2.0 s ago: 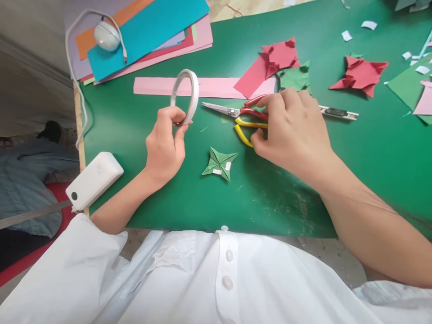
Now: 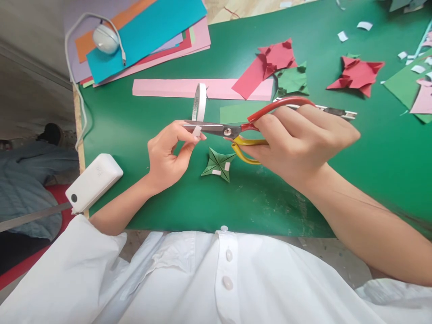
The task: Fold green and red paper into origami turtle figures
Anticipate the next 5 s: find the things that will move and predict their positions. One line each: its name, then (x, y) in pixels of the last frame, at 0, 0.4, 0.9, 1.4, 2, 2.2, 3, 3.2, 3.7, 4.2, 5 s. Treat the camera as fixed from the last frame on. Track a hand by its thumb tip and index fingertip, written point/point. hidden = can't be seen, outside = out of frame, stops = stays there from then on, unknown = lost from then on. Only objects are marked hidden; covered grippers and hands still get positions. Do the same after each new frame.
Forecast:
green origami star piece: (219, 164) (219, 164) (219, 164) (222, 166) (221, 166) (222, 166) (224, 167) (222, 159) (215, 146) (219, 144) (221, 146)
white tape roll: (199, 106) (172, 106) (171, 112) stops
red and yellow scissors: (242, 131) (255, 112) (247, 113) stops
small white tape piece: (196, 131) (200, 125) (204, 118) (218, 135) (226, 145) (229, 144) (231, 143) (231, 142) (232, 141) (222, 147) (218, 150)
left hand: (196, 139)/(193, 149) (175, 128)/(190, 127) (206, 152)/(210, 127) (211, 154)/(218, 145) (214, 159)/(225, 151) (212, 157)/(228, 140) (213, 166)/(220, 146) (210, 161)/(217, 144) (210, 146)/(204, 141) (216, 149)/(215, 141) (217, 159)/(222, 142)
right hand: (261, 120)/(266, 132) (246, 114)/(266, 108) (246, 124)/(251, 108) (234, 131)/(231, 123) (230, 142)/(232, 147) (234, 141)/(239, 146) (242, 128)/(247, 132) (244, 125)/(244, 127) (233, 135)/(240, 144) (219, 147)/(226, 153) (219, 147)/(219, 152)

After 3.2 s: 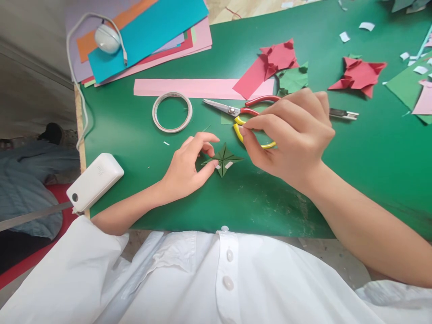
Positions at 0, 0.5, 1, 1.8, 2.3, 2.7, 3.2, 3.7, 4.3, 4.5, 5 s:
green origami star piece: (223, 159) (216, 146) (220, 144) (222, 146) (223, 146) (223, 144) (219, 142) (219, 147) (219, 149) (220, 151) (218, 159)
small white tape piece: (232, 142) (233, 141) (224, 147) (219, 150) (218, 151) (216, 152) (211, 149) hidden hidden hidden hidden
left hand: (211, 161)/(218, 145) (211, 146)/(206, 141) (217, 149)/(217, 141) (219, 159)/(224, 142) (218, 158)/(223, 146) (215, 153)/(217, 150) (217, 148)/(198, 135) (221, 148)/(204, 140) (226, 154)/(207, 139) (221, 157)/(211, 139) (178, 133)/(180, 126)
right hand: (245, 125)/(245, 128) (235, 135)/(242, 144) (220, 147)/(227, 153) (220, 147)/(220, 152) (221, 146)/(220, 150) (218, 146)/(220, 152) (229, 137)/(238, 132) (224, 143)/(230, 129) (224, 145)/(233, 132) (225, 146)/(224, 134) (240, 133)/(238, 127)

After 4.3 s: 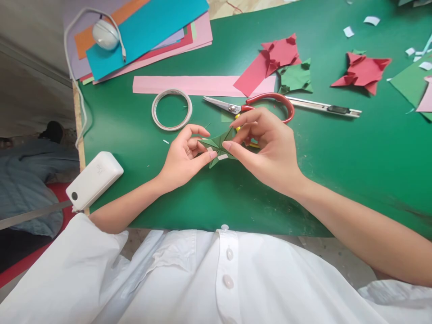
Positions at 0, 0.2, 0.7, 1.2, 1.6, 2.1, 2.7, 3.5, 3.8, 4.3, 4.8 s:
green origami star piece: (219, 147) (220, 149) (218, 157) stops
white tape roll: (171, 110) (171, 110) (172, 109) (186, 100) (191, 104) (198, 106) (200, 107) (185, 100) (178, 108) (175, 111) (175, 111)
red and yellow scissors: (247, 112) (247, 112) (247, 112) (253, 111) (249, 118) (249, 122) (244, 127) (243, 126) (255, 111) (248, 114) (244, 118)
small white tape piece: hidden hidden hidden hidden hidden hidden (198, 128) (196, 121) (192, 119) (202, 124) (212, 139)
left hand: (226, 152)/(207, 137) (221, 155)/(211, 137) (177, 131)/(180, 124) (184, 123)/(184, 113) (197, 129)/(189, 102) (200, 134)/(195, 125) (197, 135)/(198, 139) (189, 126)/(196, 135) (183, 126)/(191, 131) (195, 133)/(202, 135) (209, 146)/(211, 138)
right hand: (224, 143)/(233, 130) (225, 145)/(224, 132) (241, 131)/(239, 125) (260, 121)/(258, 105) (233, 127)/(254, 110) (225, 140)/(253, 104) (231, 130)/(259, 119) (241, 114)/(259, 127) (247, 112)/(267, 112) (248, 123)/(256, 115) (243, 125)/(247, 116)

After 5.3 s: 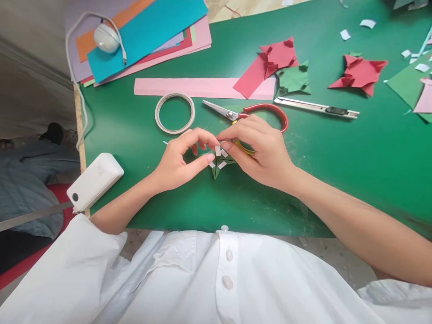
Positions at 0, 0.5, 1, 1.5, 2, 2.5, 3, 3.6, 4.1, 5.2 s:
green origami star piece: (218, 159) (218, 159) (218, 159) (218, 159) (218, 158) (218, 157) (222, 145) (223, 145) (223, 145) (220, 149)
small white tape piece: (218, 150) (218, 144) (219, 145) (224, 147) (228, 140) (232, 134) (226, 144) (220, 148) (219, 148) (216, 152)
left hand: (214, 156)/(217, 150) (212, 150)/(216, 141) (214, 151)/(218, 142) (208, 150)/(216, 132) (217, 164)/(219, 146) (209, 157)/(224, 159) (218, 151)/(221, 140) (217, 159)/(226, 138) (217, 159)/(225, 139) (215, 154)/(207, 141)
right hand: (223, 139)/(218, 144) (254, 112)/(255, 120) (231, 135)/(228, 137) (227, 141)/(228, 147) (231, 134)/(233, 140) (235, 129)/(240, 137) (228, 138)/(230, 140) (223, 142)/(223, 145) (222, 141)/(224, 144) (221, 150)/(223, 152)

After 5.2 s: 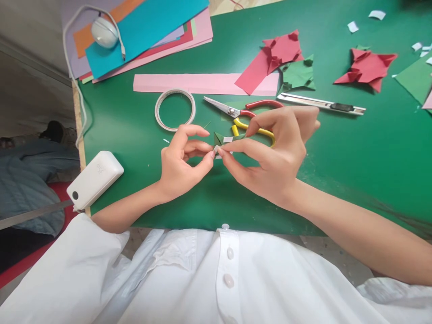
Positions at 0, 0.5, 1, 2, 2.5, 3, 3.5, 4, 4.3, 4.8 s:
green origami star piece: (221, 147) (222, 156) (216, 150) (216, 153) (217, 141) (215, 147) (214, 149) (214, 151) (215, 152) (215, 154)
left hand: (216, 152)/(208, 139) (216, 156)/(211, 142) (217, 148)/(201, 136) (220, 148)/(206, 139) (219, 142)/(205, 133) (219, 144)/(204, 133) (223, 148)/(205, 137) (227, 152)/(203, 139) stops
right hand: (223, 148)/(224, 149) (217, 151)/(224, 144) (224, 149)/(228, 145) (220, 148)/(225, 156) (226, 136)/(227, 146) (225, 144)/(224, 138) (217, 144)/(220, 149) (209, 144)/(222, 159) (209, 148)/(224, 162) (217, 144)/(224, 155)

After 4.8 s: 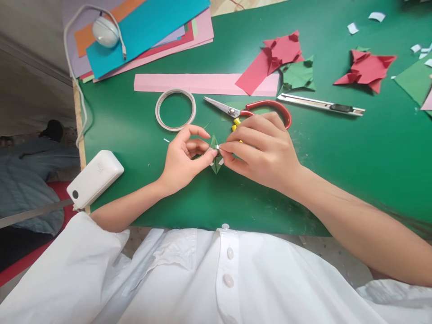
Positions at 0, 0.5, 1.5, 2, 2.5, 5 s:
left hand: (226, 154)/(206, 140) (223, 157)/(207, 140) (219, 156)/(208, 140) (218, 155)/(207, 140) (213, 155)/(205, 143) (222, 154)/(208, 141)
right hand: (217, 144)/(224, 155) (213, 152)/(224, 154) (223, 145)/(226, 150) (223, 145)/(226, 149) (226, 148)/(228, 151) unknown

